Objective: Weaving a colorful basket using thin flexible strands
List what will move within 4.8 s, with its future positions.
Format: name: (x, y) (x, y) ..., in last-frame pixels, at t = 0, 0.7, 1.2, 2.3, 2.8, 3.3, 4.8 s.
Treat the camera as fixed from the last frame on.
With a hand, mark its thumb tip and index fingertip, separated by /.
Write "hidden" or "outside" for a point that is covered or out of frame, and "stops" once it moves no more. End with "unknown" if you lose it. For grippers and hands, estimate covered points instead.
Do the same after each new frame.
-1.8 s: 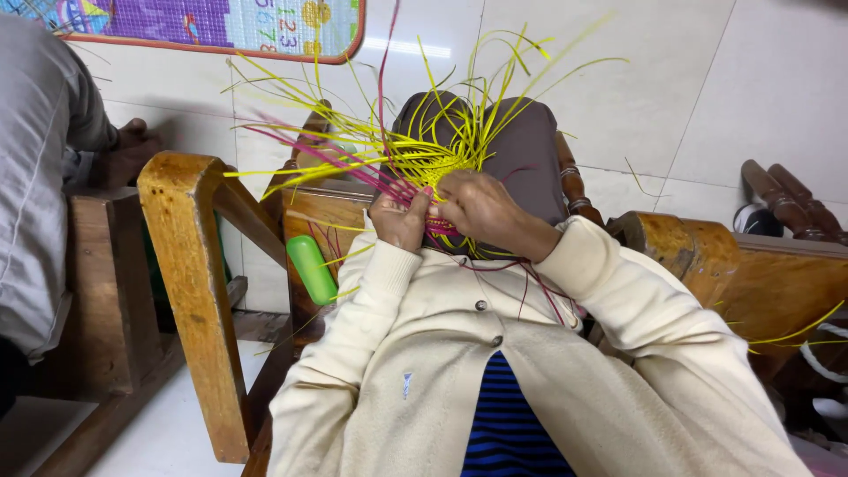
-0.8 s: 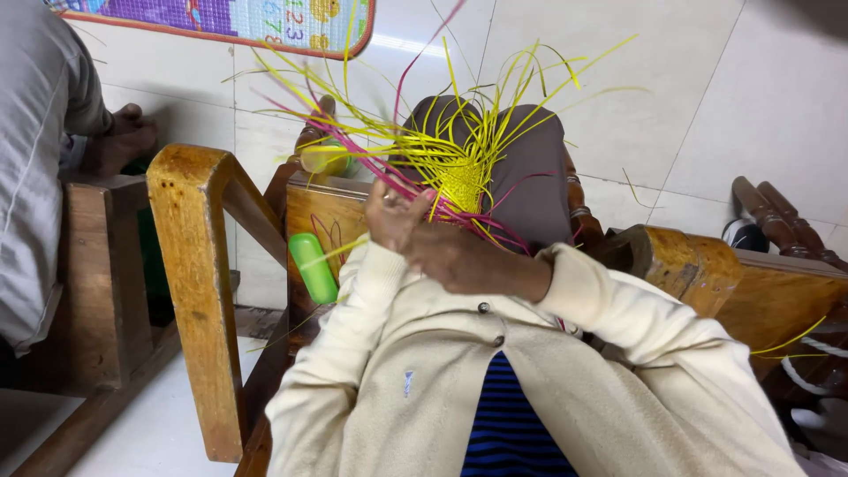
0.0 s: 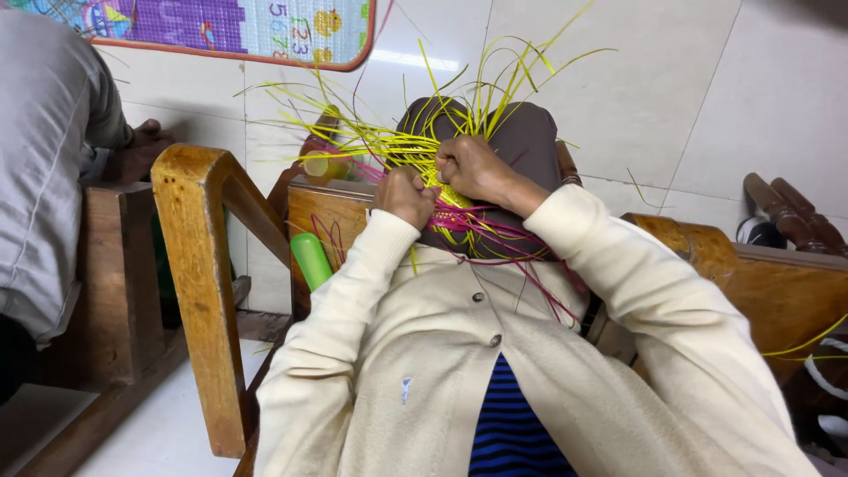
left hand: (430, 191)/(422, 190) (418, 193)/(415, 199) (341, 281)/(340, 278) (404, 185)/(406, 182) (403, 193)/(397, 199) (351, 231)/(345, 227) (425, 185)/(427, 190)
right hand: (443, 166)/(441, 172) (438, 167)/(440, 174) (438, 169)/(441, 176) (437, 171)/(441, 172) (436, 167)/(442, 172) (434, 170)/(441, 172) (409, 154)/(408, 153)

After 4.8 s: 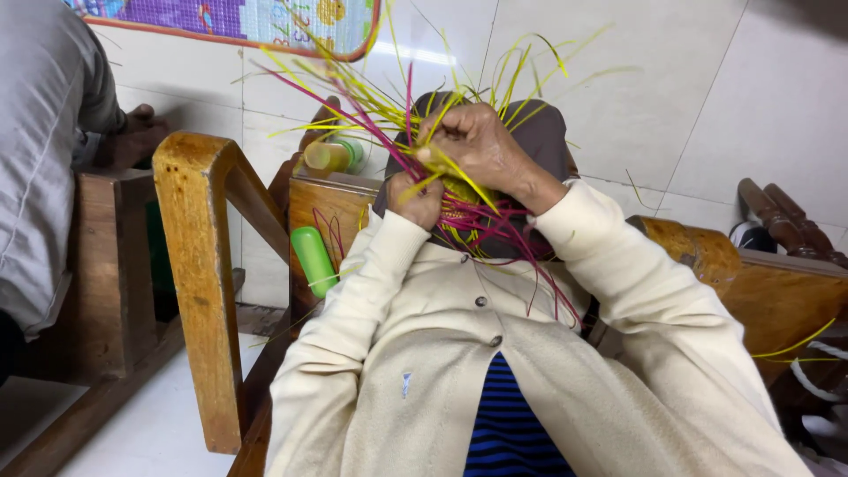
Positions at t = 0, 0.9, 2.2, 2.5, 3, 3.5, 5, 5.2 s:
left hand: (431, 181)/(433, 186) (439, 178)/(436, 183) (441, 185)/(446, 179) (438, 177)/(442, 176) (412, 210)/(410, 210) (413, 214)/(418, 214) (420, 212)/(427, 208) (423, 204)/(432, 201)
right hand: (420, 150)/(420, 148) (455, 163)/(461, 174) (446, 193)/(434, 185) (479, 230)/(461, 231) (460, 169)/(458, 177) (438, 183)/(441, 182) (447, 189)/(421, 178) (441, 180)/(431, 184)

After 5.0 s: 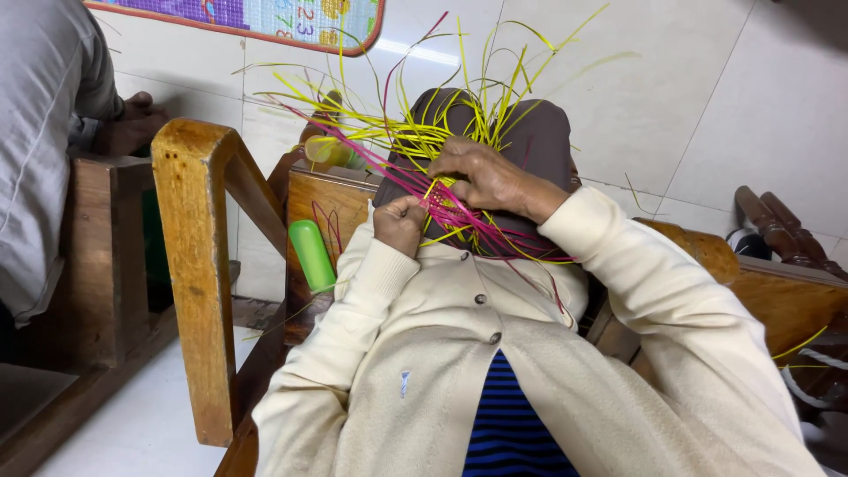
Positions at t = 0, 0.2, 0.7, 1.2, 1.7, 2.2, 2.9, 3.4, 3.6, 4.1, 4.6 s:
left hand: (421, 207)/(428, 204) (424, 200)/(433, 197) (428, 211)/(433, 209) (430, 206)/(441, 207) (433, 205)/(442, 205) (434, 203)/(442, 207) (427, 194)/(433, 196) (430, 208)/(436, 216) (425, 213)/(431, 215) (419, 216)/(425, 221) (427, 190)/(430, 191)
right hand: (449, 184)/(424, 172) (443, 175)/(434, 179) (439, 181)/(433, 181) (446, 177)/(463, 177) (441, 195)/(448, 191) (434, 202)/(450, 200) (457, 165)/(459, 154) (444, 194)/(437, 188) (435, 197)/(425, 193) (436, 192)/(420, 193) (461, 172)/(468, 173)

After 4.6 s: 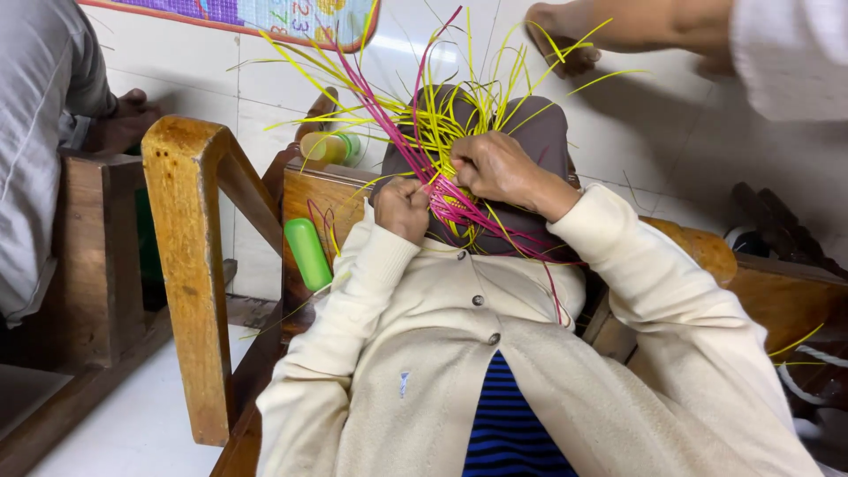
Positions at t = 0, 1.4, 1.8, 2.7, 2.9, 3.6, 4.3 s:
yellow and pink partly woven basket: (454, 186) (444, 192) (457, 203) stops
left hand: (425, 190)/(428, 190) (426, 205)/(429, 201) (427, 207)/(436, 200) (430, 211)/(435, 209) (430, 209)/(435, 207) stops
right hand: (459, 171)/(466, 173) (428, 204)/(421, 190) (443, 219)/(440, 225) (423, 212)/(431, 207) (422, 202)/(432, 206) (420, 190)/(418, 185) (433, 201)/(433, 210)

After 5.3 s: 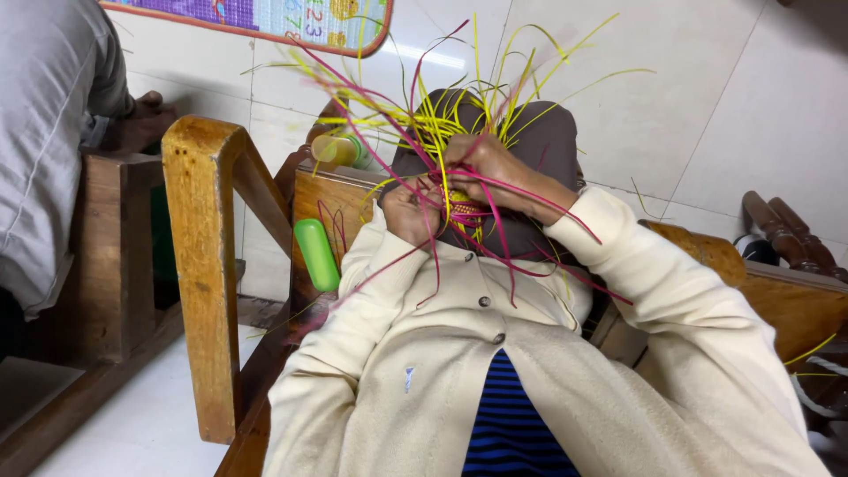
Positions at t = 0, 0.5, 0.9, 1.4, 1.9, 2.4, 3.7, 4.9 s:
left hand: (440, 185)/(441, 181) (445, 185)/(447, 184) (436, 188)/(444, 184) (440, 189)/(448, 193) (440, 184)/(440, 182) (440, 187)/(449, 189) (448, 182)/(453, 185) (418, 199)/(429, 197)
right hand: (442, 177)/(445, 176) (443, 200)/(454, 201) (433, 177)/(439, 173) (449, 196)/(446, 193) (445, 158)/(449, 158) (454, 188)/(450, 186) (455, 163)/(450, 165) (457, 211)/(472, 213)

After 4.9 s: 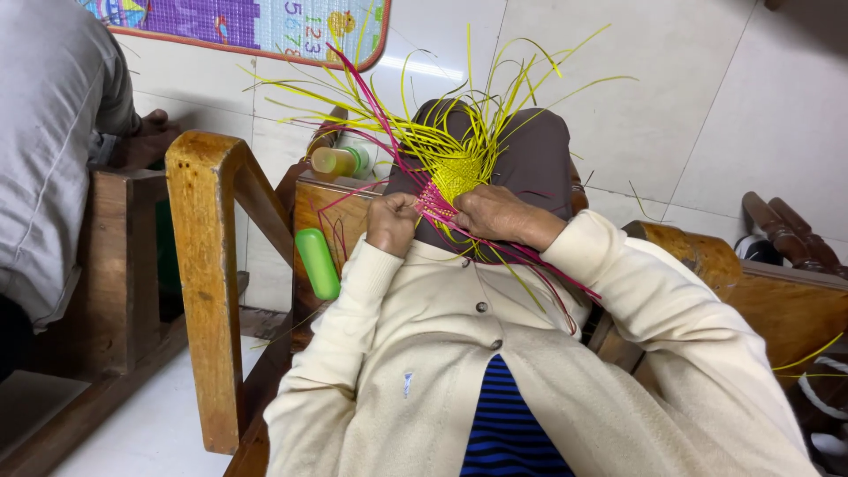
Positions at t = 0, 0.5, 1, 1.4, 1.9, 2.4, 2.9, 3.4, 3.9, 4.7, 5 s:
yellow and pink partly woven basket: (449, 187) (455, 185) (458, 190) (459, 191) stops
left hand: (416, 207)/(426, 205) (447, 181)/(446, 178) (449, 171)/(440, 162) (446, 176)/(438, 156) (454, 168)/(443, 154) (447, 167)/(438, 154) (445, 179)/(444, 182) (448, 176)/(450, 180) (450, 175)/(452, 170) (460, 178)/(461, 172) (444, 172)/(442, 175)
right hand: (453, 218)/(468, 219) (460, 217)/(473, 218) (457, 160)/(453, 158) (453, 174)/(455, 171) (454, 168)/(450, 162) (441, 181)/(440, 185) (462, 189)/(456, 191) (455, 163)/(452, 164) (456, 166)/(456, 163) (455, 166)/(452, 165) (456, 143)/(450, 142)

